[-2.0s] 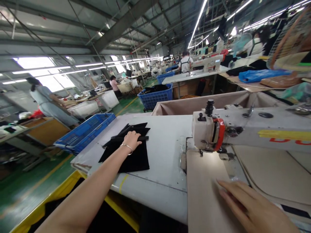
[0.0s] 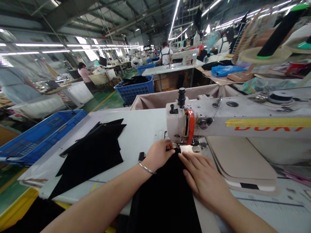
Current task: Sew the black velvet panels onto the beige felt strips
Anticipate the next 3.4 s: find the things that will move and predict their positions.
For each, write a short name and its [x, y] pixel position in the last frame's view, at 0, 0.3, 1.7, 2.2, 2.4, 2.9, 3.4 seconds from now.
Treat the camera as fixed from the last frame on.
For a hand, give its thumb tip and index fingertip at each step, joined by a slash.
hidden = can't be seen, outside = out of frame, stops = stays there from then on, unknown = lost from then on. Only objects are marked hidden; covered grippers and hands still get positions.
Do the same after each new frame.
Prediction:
black velvet zipper panel: [164, 197] [164, 197] [160, 194] [160, 171] [158, 164] [157, 148] [158, 136]
beige felt strip: [202, 204] [202, 206] [200, 196] [195, 175] [193, 167] [190, 157] [189, 152]
left hand: [174, 151]/[174, 150] [175, 153]/[177, 151] [177, 215]/[189, 188] [179, 197]/[186, 178] [178, 217]/[186, 208] [178, 187]/[184, 185] [176, 166]/[180, 165]

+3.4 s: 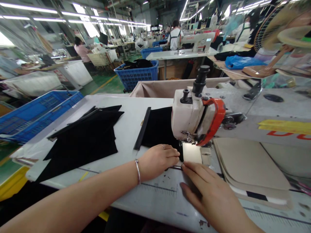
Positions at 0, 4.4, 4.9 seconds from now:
black velvet zipper panel: [158, 128] [158, 101] [158, 101]
beige felt strip: [192, 150] [164, 117] [164, 117]
black velvet zipper panel: [83, 142] [83, 142] [91, 138]
beige felt strip: [250, 164] hidden [182, 185]
left hand: [176, 164]/[180, 163] [147, 135]/[153, 130] [103, 108]/[104, 107]

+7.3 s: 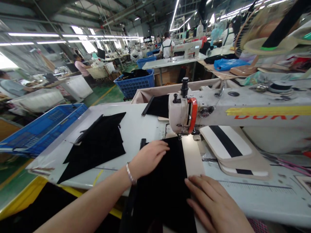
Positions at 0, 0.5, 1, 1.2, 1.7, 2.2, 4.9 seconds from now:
black velvet zipper panel: [157, 107] [155, 108] [153, 108] [152, 109] [151, 110] [150, 111] hidden
black velvet zipper panel: [160, 188] [161, 179] [161, 179] [161, 179] [161, 179] [161, 179] [160, 158]
beige felt strip: [195, 178] [195, 183] [195, 183] [195, 183] [195, 183] [195, 183] [194, 162]
pink-handled scissors: [292, 167] [226, 159] [183, 154] [170, 152] [169, 148] [169, 138] [279, 166]

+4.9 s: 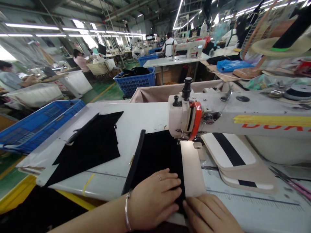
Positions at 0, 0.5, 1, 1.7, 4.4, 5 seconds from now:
black velvet zipper panel: [156, 162] [156, 147] [155, 132] [155, 122] hidden hidden
beige felt strip: [192, 168] [189, 156] [187, 148] [186, 142] hidden hidden
black velvet zipper panel: [88, 146] [88, 146] [88, 146] [88, 146] [90, 143] [93, 138]
beige felt strip: [227, 150] [227, 150] [227, 150] [227, 150] hidden [182, 189]
left hand: [180, 205]/[185, 192] [177, 186]/[183, 184] [176, 162]/[179, 161] [174, 144]/[178, 145] [114, 132]/[114, 127] [108, 132]/[115, 123]
right hand: [194, 213]/[183, 206] [192, 197]/[183, 186] [187, 176]/[181, 165] [184, 158]/[181, 149] unknown

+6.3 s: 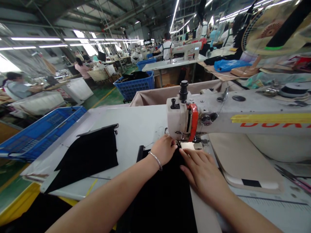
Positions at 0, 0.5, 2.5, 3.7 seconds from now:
black velvet zipper panel: [163, 197] [159, 193] [158, 157] [157, 124]
beige felt strip: [203, 207] [201, 205] [193, 165] [188, 145]
left hand: [175, 145]/[175, 145] [177, 154]/[181, 151] [179, 202]/[185, 199] [175, 147]/[179, 148]
right hand: [183, 166]/[180, 150] [183, 167]/[180, 152] [194, 208]/[185, 198] [183, 164]/[181, 152]

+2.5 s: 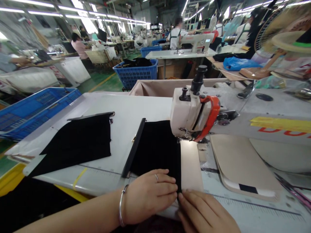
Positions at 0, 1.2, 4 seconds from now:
black velvet zipper panel: [155, 152] [157, 117] hidden
beige felt strip: [191, 165] [188, 143] hidden
beige felt strip: [243, 161] [243, 161] [187, 207]
left hand: [173, 202]/[178, 199] [173, 143]/[177, 145] [173, 179]/[176, 164]
right hand: [187, 208]/[179, 197] [180, 162]/[179, 150] unknown

